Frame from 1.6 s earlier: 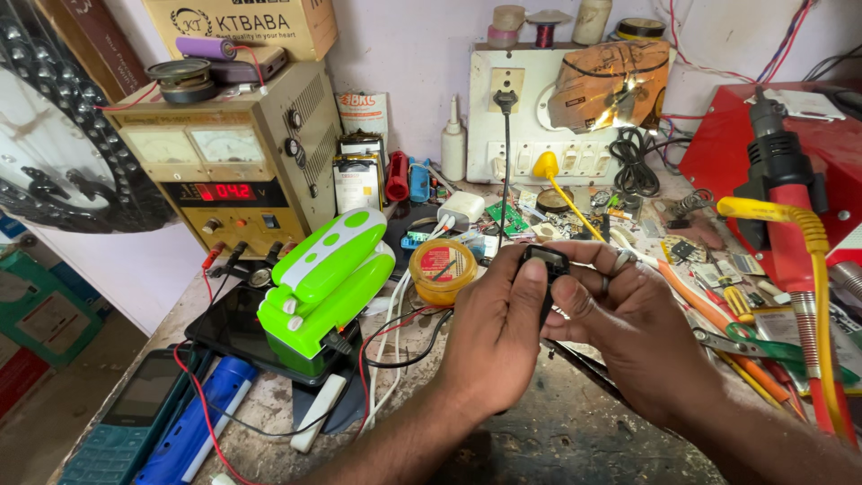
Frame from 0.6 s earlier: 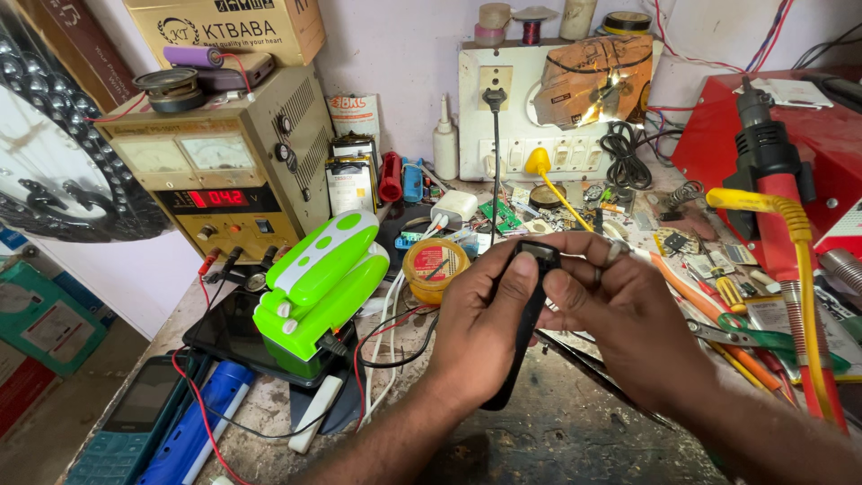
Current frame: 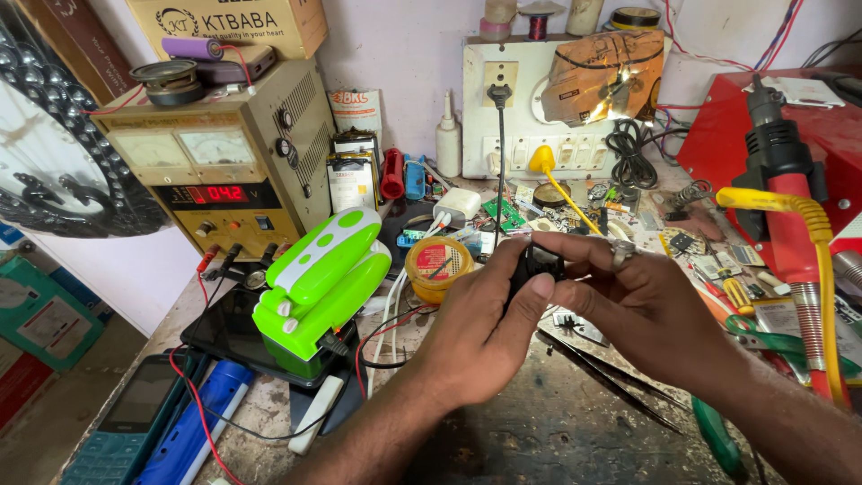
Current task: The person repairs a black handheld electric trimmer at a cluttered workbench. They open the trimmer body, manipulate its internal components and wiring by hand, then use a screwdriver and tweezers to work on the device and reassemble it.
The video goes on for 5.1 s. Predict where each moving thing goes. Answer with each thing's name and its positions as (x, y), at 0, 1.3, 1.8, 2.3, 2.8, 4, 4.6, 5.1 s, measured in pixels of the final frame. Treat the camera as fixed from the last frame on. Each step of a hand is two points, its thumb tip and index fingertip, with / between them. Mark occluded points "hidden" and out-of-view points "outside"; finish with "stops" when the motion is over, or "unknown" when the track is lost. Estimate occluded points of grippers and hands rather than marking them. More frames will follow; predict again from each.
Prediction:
black electric trimmer body: (535, 273) (533, 291) (531, 291) (533, 285) (541, 286) (533, 310) (531, 317) (533, 320)
left hand: (545, 279)/(537, 245) (571, 344)/(496, 218) (544, 323)/(501, 239) (544, 311)/(524, 274) (545, 317)/(523, 258) (531, 344)/(557, 301) (537, 338)/(549, 301) (546, 346)/(554, 303)
right hand: (561, 292)/(539, 259) (558, 301)/(530, 263) (558, 305)/(529, 255) (557, 304)/(549, 240) (570, 312)/(556, 260) (563, 337)/(526, 266) (564, 337)/(524, 254) (563, 338)/(521, 258)

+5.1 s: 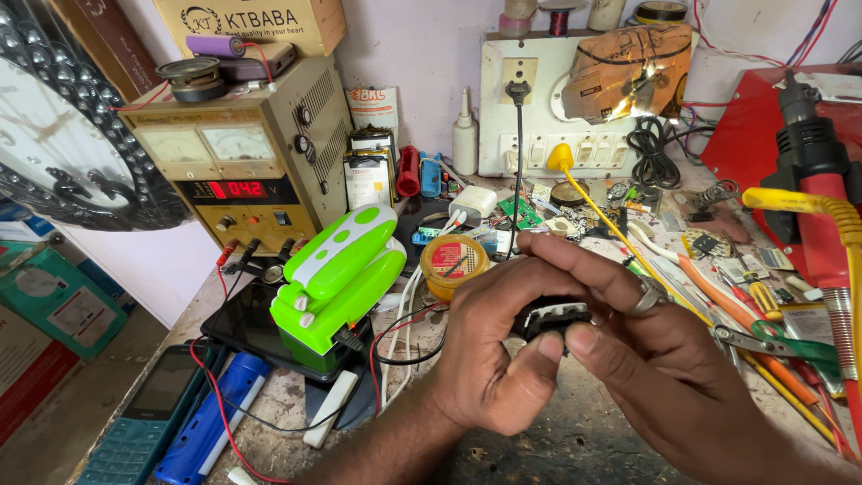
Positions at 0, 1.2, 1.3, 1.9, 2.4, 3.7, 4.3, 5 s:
black electric trimmer body: (550, 321) (543, 316) (544, 316) (545, 314) (554, 308) (564, 270) (564, 296) (495, 292)
left hand: (563, 347)/(571, 303) (544, 330)/(561, 304) (546, 331)/(562, 304) (535, 331)/(566, 302) (541, 314)/(567, 285) (574, 305)/(579, 220) (582, 326)/(581, 285) (545, 274)/(538, 253)
right hand: (580, 340)/(537, 257) (568, 323)/(527, 285) (571, 326)/(533, 291) (550, 357)/(539, 247) (553, 355)/(551, 248) (606, 276)/(600, 213) (581, 347)/(592, 260) (621, 236)/(605, 232)

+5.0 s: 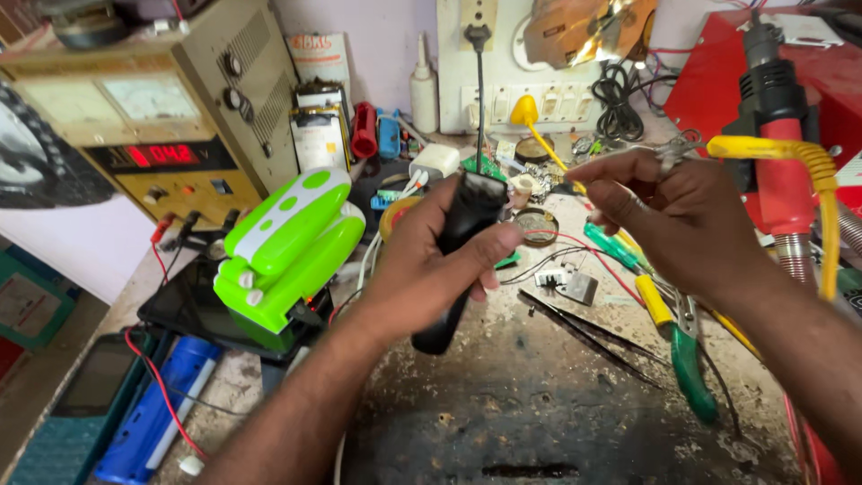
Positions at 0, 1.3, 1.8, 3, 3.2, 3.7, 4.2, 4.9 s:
black electric trimmer body: (461, 256) (479, 247) (506, 247) (522, 257) (524, 260) (525, 260) (516, 262) (508, 250)
left hand: (510, 235)/(503, 213) (533, 262)/(513, 219) (517, 284)/(531, 221) (522, 277)/(546, 243) (521, 283)/(536, 259) (524, 277)/(527, 264) (542, 281)/(530, 264) (533, 261)/(530, 242)
right hand: (586, 192)/(570, 189) (567, 261)/(578, 248) (581, 204)/(599, 182) (572, 277)/(554, 236) (574, 283)/(549, 239) (569, 293)/(549, 249) (562, 288)/(545, 253) (549, 288)/(543, 261)

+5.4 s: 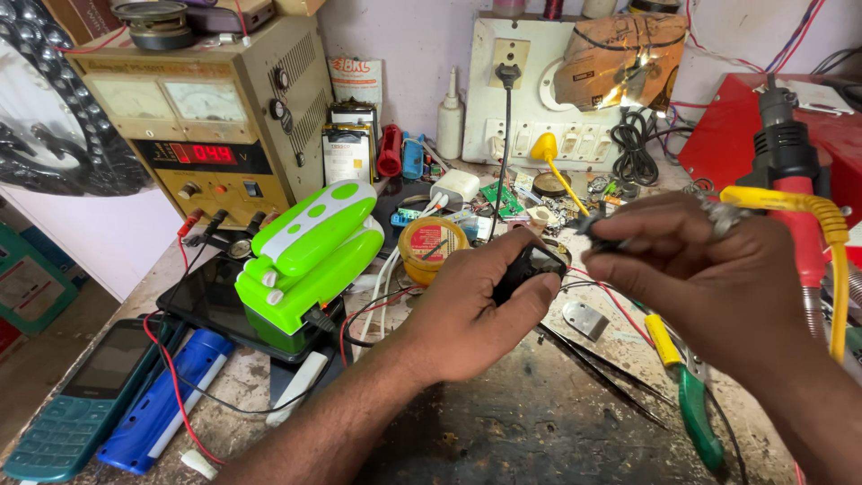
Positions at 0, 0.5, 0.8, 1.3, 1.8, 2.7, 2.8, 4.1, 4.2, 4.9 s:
black electric trimmer body: (527, 273) (527, 269) (525, 259) (524, 258) (472, 276) stops
small black and silver cutter assembly: (597, 232) (588, 235) (563, 248) (573, 259) (591, 261) (592, 269) stops
left hand: (552, 287)/(544, 267) (553, 283)/(547, 247) (545, 274)/(529, 220) (549, 269)/(533, 226) (551, 271)/(540, 216) (533, 268)/(547, 223) stops
right hand: (605, 273)/(610, 251) (612, 256)/(605, 236) (587, 271)/(581, 245) (590, 285)/(587, 239) (593, 303)/(610, 255) (582, 303)/(618, 320) (585, 305)/(616, 317) (573, 307)/(613, 194) (573, 308)/(614, 191) (577, 301)/(592, 266)

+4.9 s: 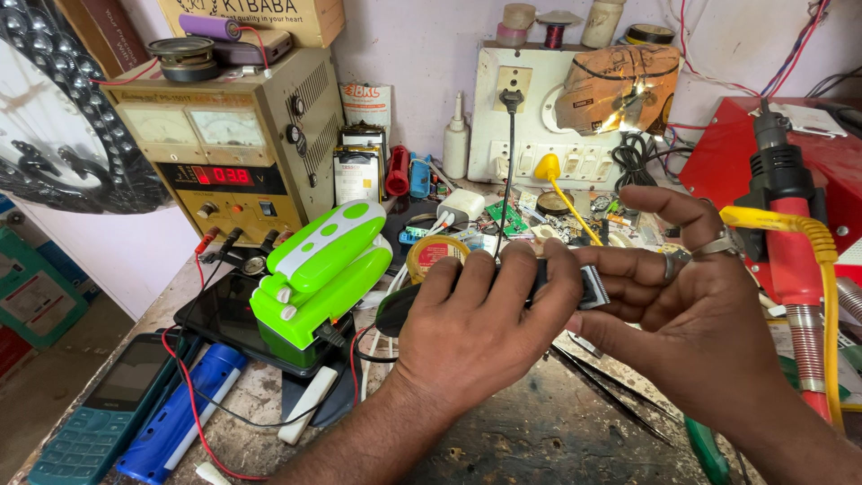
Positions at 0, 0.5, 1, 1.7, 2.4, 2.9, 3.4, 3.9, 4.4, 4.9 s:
black electric trimmer body: (478, 292) (483, 298) (545, 305) (540, 321) (543, 328) (524, 354) (519, 355) (499, 345) (501, 339) (505, 336)
small black and silver cutter assembly: (590, 287) (588, 292) (565, 299) (557, 310) (558, 317) (571, 331) (568, 329) (553, 306) (548, 298) (552, 298)
silver metal blade plate: (585, 342) (585, 342) (585, 342) (585, 342) (585, 342) (585, 342) (585, 342) (585, 342) (585, 330) (610, 258)
left hand: (540, 287)/(549, 245) (570, 307)/(551, 258) (570, 330)/(547, 280) (571, 345)/(554, 299) (548, 297)/(563, 305) (561, 309)/(599, 297) (563, 303)/(597, 304) (538, 281)/(572, 290) (533, 274)/(572, 282) (537, 275)/(575, 281)
right hand: (581, 317)/(595, 283) (587, 325)/(597, 280) (595, 313)/(579, 284) (579, 318)/(568, 300) (572, 315)/(562, 292) (584, 326)/(575, 297) (579, 320)/(581, 294) (596, 299)/(605, 288) (575, 354)/(564, 310) (626, 246)/(612, 229)

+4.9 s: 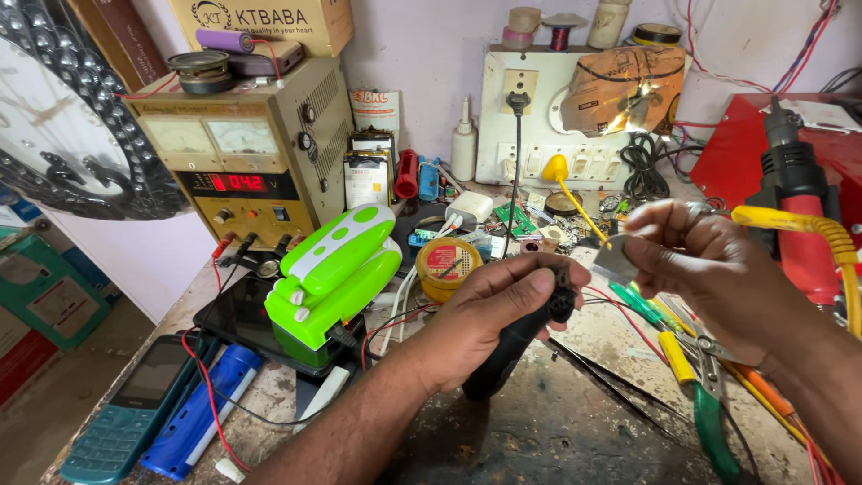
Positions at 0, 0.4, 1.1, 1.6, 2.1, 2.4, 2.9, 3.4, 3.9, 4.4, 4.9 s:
black electric trimmer body: (513, 337) (516, 328) (529, 318) (529, 317) (522, 325) (517, 321) (512, 327) (512, 328) (521, 325) (526, 326) (532, 305)
small black and silver cutter assembly: (560, 299) (554, 287) (563, 290) (559, 285) (554, 280) (551, 276) (545, 283) (548, 285) (553, 286) (555, 296) (550, 290)
silver metal blade plate: (617, 259) (627, 232) (588, 261) (571, 267) (559, 262) (588, 241) (635, 301) (637, 307) (639, 314) (635, 320) (632, 318)
left hand: (545, 276)/(583, 281) (535, 267)/(570, 261) (547, 278)/(570, 253) (547, 280)/(575, 255) (538, 270)/(563, 245) (533, 264)/(563, 251) (522, 265)/(560, 254) (525, 268)/(562, 253) (533, 271)/(574, 264) (534, 282)/(554, 257) (544, 309)/(560, 272)
right hand: (636, 246)/(621, 229) (655, 238)/(637, 211) (588, 305)/(587, 248) (568, 314)/(575, 253) (568, 310)/(566, 254) (616, 267)/(594, 218) (571, 319)/(566, 294) (574, 311)/(571, 288) (568, 320)/(577, 296) (563, 338)/(555, 267) (560, 341)/(566, 300)

